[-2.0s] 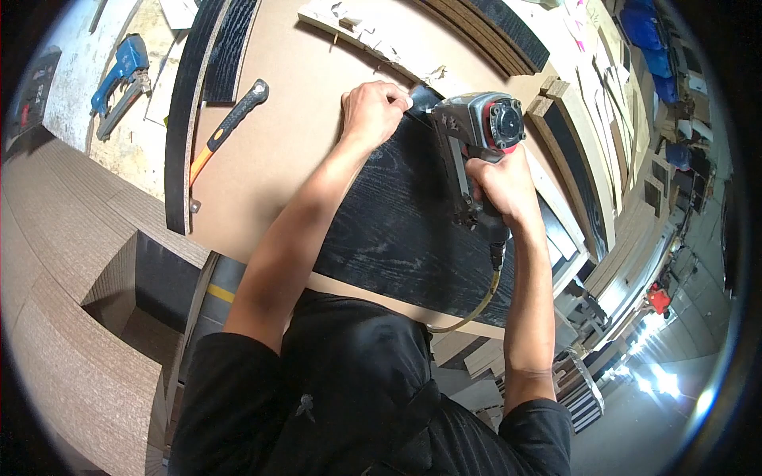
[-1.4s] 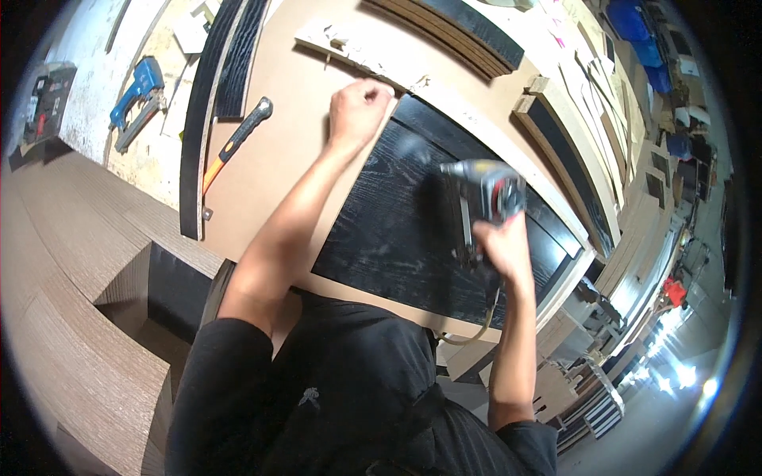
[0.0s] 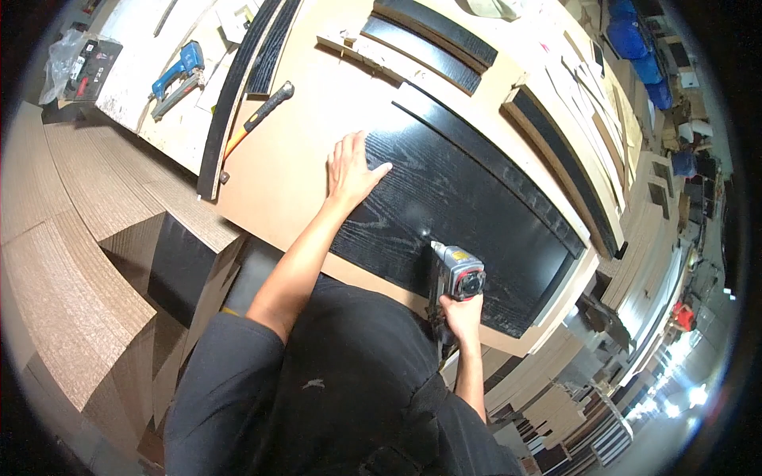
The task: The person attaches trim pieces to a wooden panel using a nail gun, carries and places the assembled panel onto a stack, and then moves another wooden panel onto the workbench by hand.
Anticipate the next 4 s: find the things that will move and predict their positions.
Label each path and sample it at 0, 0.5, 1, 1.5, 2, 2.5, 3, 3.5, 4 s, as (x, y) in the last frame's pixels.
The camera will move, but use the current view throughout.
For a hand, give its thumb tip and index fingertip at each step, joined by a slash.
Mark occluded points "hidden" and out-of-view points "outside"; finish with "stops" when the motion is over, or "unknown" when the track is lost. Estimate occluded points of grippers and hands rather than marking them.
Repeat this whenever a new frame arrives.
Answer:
gray pneumatic nail gun: (456, 277) (458, 254) (457, 165) (467, 157) (456, 140) (451, 138) (452, 177) (448, 222) (439, 207)
short black trim strip: (352, 180) (368, 166) (372, 161) (371, 159) (374, 157) (375, 159) (363, 168) stops
left hand: (386, 165)/(364, 131) (399, 155)/(380, 125) (395, 131)/(388, 117) (396, 131)/(390, 118) (394, 131)/(388, 118) (397, 130)/(391, 119) (378, 159)/(371, 147) (339, 224)/(333, 214) (340, 222)/(335, 214)
right hand: (444, 297)/(449, 293) (448, 274)/(453, 261) (452, 184)/(450, 172) (458, 173)/(459, 164) (452, 163)/(452, 148) (446, 161)/(448, 146) (447, 205)/(449, 189) (442, 251)/(446, 240) (435, 238)/(437, 218)

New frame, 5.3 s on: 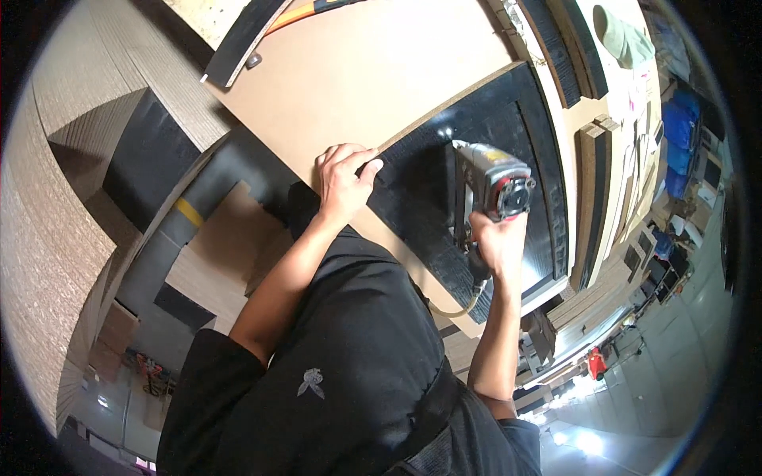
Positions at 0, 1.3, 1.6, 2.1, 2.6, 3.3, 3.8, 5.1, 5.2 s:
gray pneumatic nail gun: (491, 187) (431, 214) (449, 261) (444, 291) (429, 330) (462, 323) (471, 337) (550, 308) (552, 305)
short black trim strip: (586, 43) (586, 43) (586, 43) (586, 43) (559, 16) (500, 261) (508, 292) (522, 292) (523, 292)
left hand: (377, 165)/(375, 153) (376, 157)/(368, 154) (373, 156)/(368, 149) (417, 112)/(411, 94) (539, 2)/(567, 5) (480, 252)/(499, 230) (492, 288)/(510, 281) (502, 296)/(522, 283) (502, 297)/(522, 284)
right hand: (477, 215)/(480, 203) (423, 241)/(428, 230) (437, 286)/(443, 276) (427, 309)/(433, 305) (416, 332)/(423, 323) (449, 329)/(448, 330) (462, 340)/(464, 338) (541, 313)/(543, 309) (543, 310)/(544, 307)

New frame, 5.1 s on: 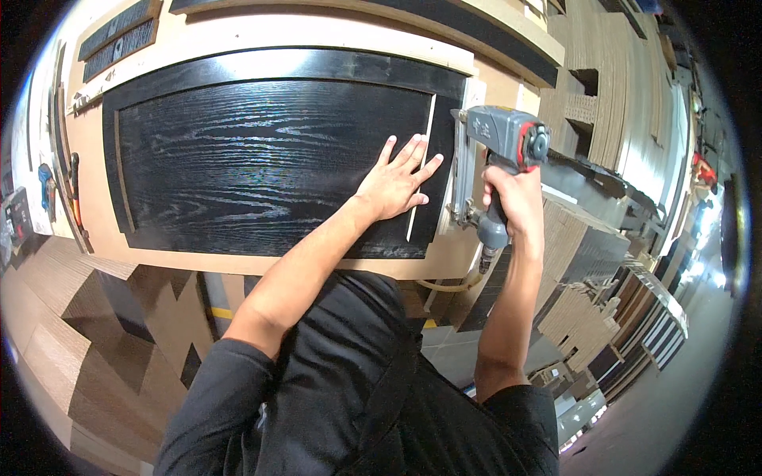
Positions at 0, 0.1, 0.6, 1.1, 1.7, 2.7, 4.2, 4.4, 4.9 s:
gray pneumatic nail gun: (498, 149) (494, 142) (486, 139) (488, 140) (487, 135) (481, 198) (472, 199) (470, 199) (463, 252)
right hand: (488, 172)/(487, 163) (483, 165)/(483, 158) (480, 163)/(480, 162) (480, 162)/(477, 158) (479, 158)/(477, 156) (472, 219)/(472, 214) (462, 218)/(462, 211) (463, 219)/(461, 214) (455, 270)/(454, 260)

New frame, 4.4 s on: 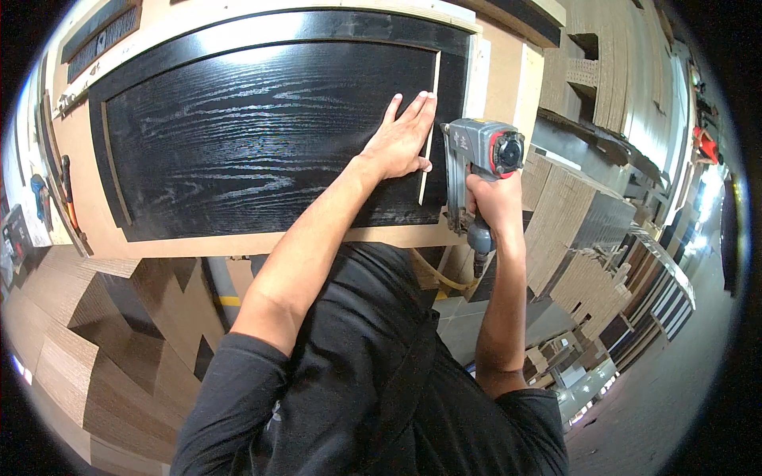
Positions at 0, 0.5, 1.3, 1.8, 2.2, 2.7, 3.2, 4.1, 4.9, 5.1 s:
gray pneumatic nail gun: (482, 158) (477, 217) (459, 233) (491, 243) (485, 234) (483, 228) (516, 189) (486, 140) (492, 159) (492, 159)
long black trim strip: (524, 14) (524, 14) (524, 14) (524, 14) (524, 14) outside (332, 98) (266, 227) (247, 208) (251, 208)
right hand: (476, 179)/(474, 174) (470, 235)/(469, 223) (445, 250)/(453, 233) (477, 250)/(478, 242) (472, 239)/(476, 232) (469, 231)/(472, 228) (498, 195)/(505, 196) (478, 155)/(497, 142) (450, 199)/(454, 194) (455, 199)/(459, 196)

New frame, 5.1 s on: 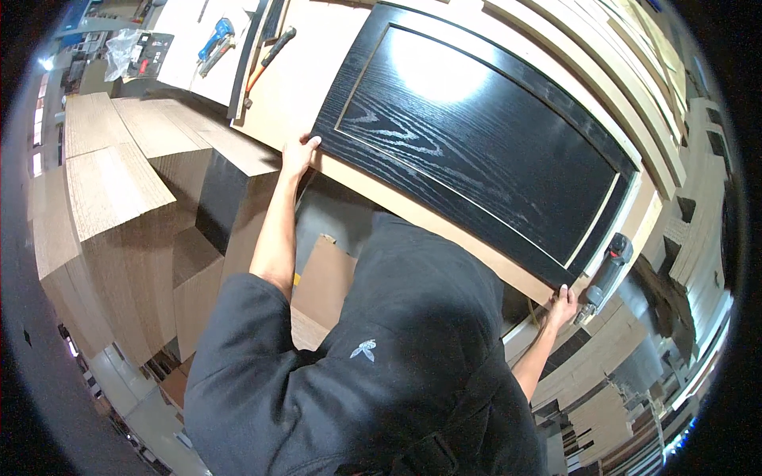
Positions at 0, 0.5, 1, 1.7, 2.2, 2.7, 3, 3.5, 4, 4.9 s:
gray pneumatic nail gun: (611, 263) (611, 263) (611, 263) (613, 255) (614, 284) (568, 311) (569, 310) (569, 308) (541, 287) (543, 281)
long black trim strip: (441, 199) (455, 210) (461, 216) (475, 225) (472, 222) (475, 222) (475, 222) (469, 219) (460, 213) (456, 210)
left hand: (317, 139)/(313, 133) (303, 134)/(305, 132) (364, 124)/(345, 102) (510, 258)/(528, 258) (516, 265)/(532, 261) (519, 266)/(534, 262) (519, 266)/(534, 261) (518, 265)/(537, 259) (484, 244)/(500, 219) (487, 243)/(504, 219)
right hand: (565, 285)/(566, 285) (556, 282)/(557, 280) (552, 280)/(558, 280) (594, 277)/(611, 276) (598, 288)/(600, 288) (558, 318)/(559, 320) (557, 317)/(558, 319) (555, 316)/(557, 315) (527, 301)/(535, 299) (530, 295)/(536, 290)

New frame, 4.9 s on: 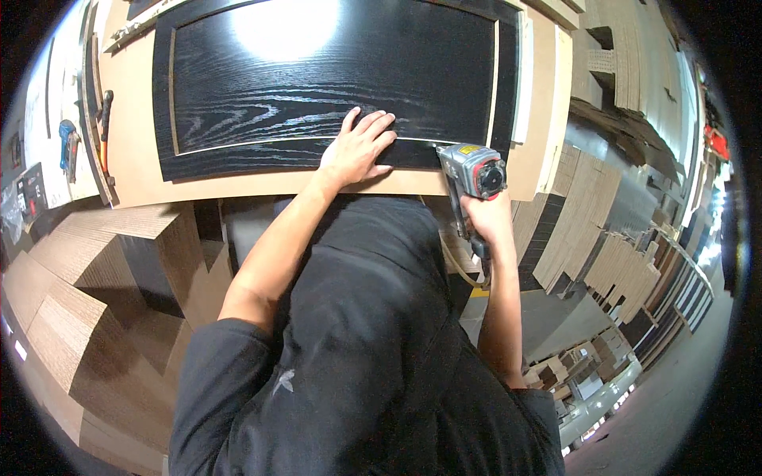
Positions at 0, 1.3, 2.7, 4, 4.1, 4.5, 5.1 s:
gray pneumatic nail gun: (472, 176) (430, 180) (318, 173) (249, 158) (240, 154) (236, 152) (247, 151)
long black trim strip: (333, 155) (248, 155) (150, 175) (92, 212) stops
left hand: (389, 167)/(394, 134) (325, 169)/(326, 133) (236, 173)/(230, 143) (194, 170)/(192, 164) stops
right hand: (465, 197)/(471, 188) (408, 205)/(419, 195) (291, 202)/(301, 190) (217, 184)/(225, 171) (207, 185)/(215, 171) (203, 182)/(206, 169) (213, 181)/(223, 166)

